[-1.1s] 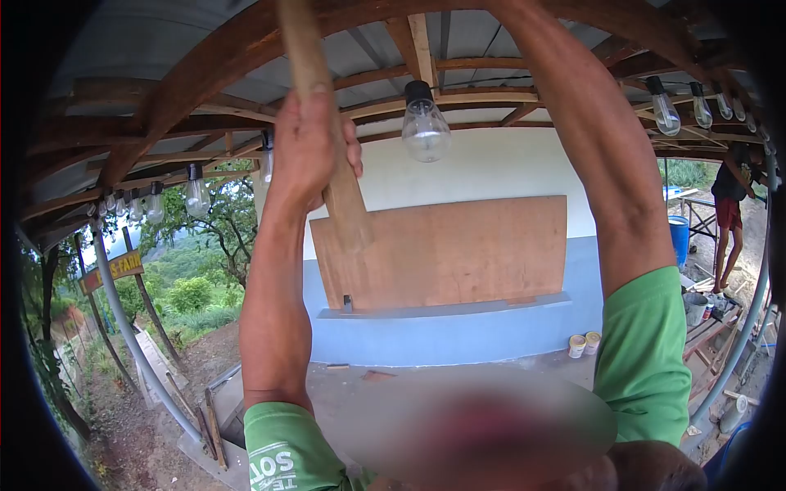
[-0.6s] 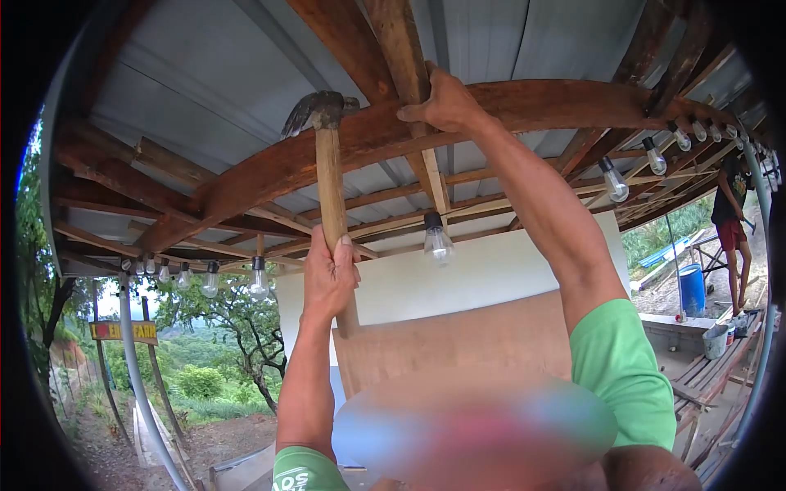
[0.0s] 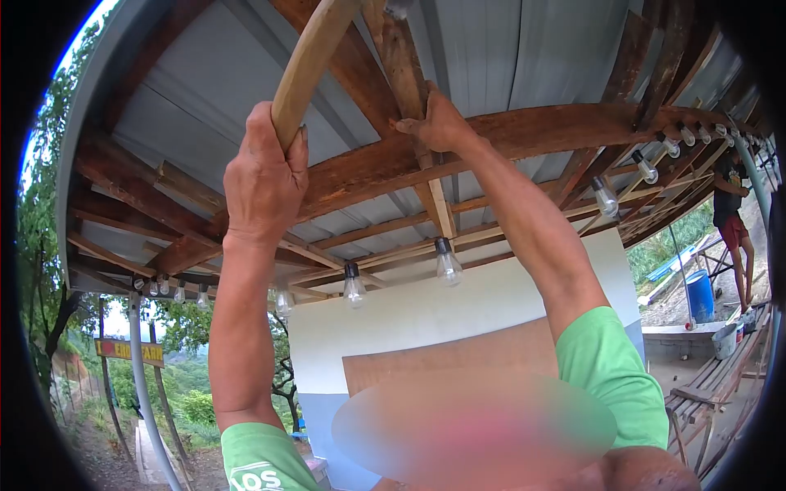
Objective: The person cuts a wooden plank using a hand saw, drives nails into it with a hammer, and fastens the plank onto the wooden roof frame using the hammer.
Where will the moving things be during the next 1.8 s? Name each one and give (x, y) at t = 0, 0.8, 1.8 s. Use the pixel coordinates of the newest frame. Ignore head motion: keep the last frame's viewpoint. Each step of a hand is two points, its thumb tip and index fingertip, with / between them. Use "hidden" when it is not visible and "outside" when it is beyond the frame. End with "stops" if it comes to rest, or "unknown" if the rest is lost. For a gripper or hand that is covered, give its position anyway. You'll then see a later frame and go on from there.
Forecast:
claw hammer with wooden handle: (298, 83) (221, 86) outside
left hand: (297, 132)/(272, 108) (240, 144)/(215, 136) outside
right hand: (398, 125)/(425, 87) (402, 122)/(419, 93) (410, 113)/(412, 91)

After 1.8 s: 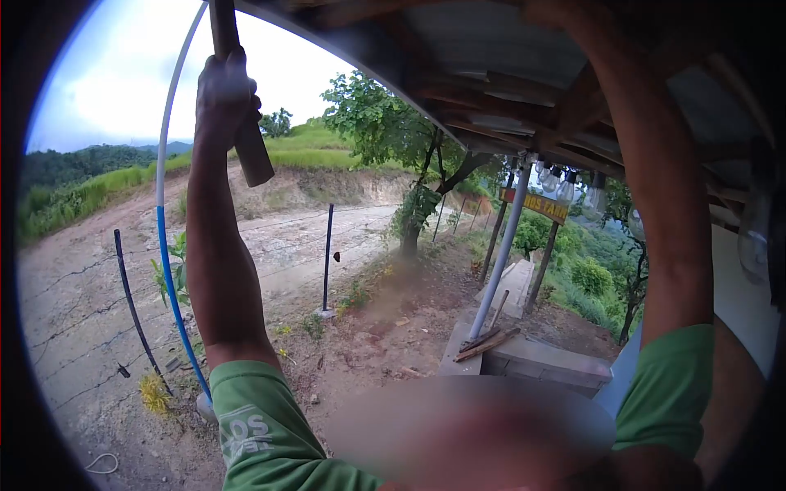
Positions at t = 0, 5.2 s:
claw hammer with wooden handle: (227, 49) (262, 426)
left hand: (246, 51)/(244, 72) (276, 438)/(271, 447)
right hand: (531, 0)/outside (401, 23)/outside

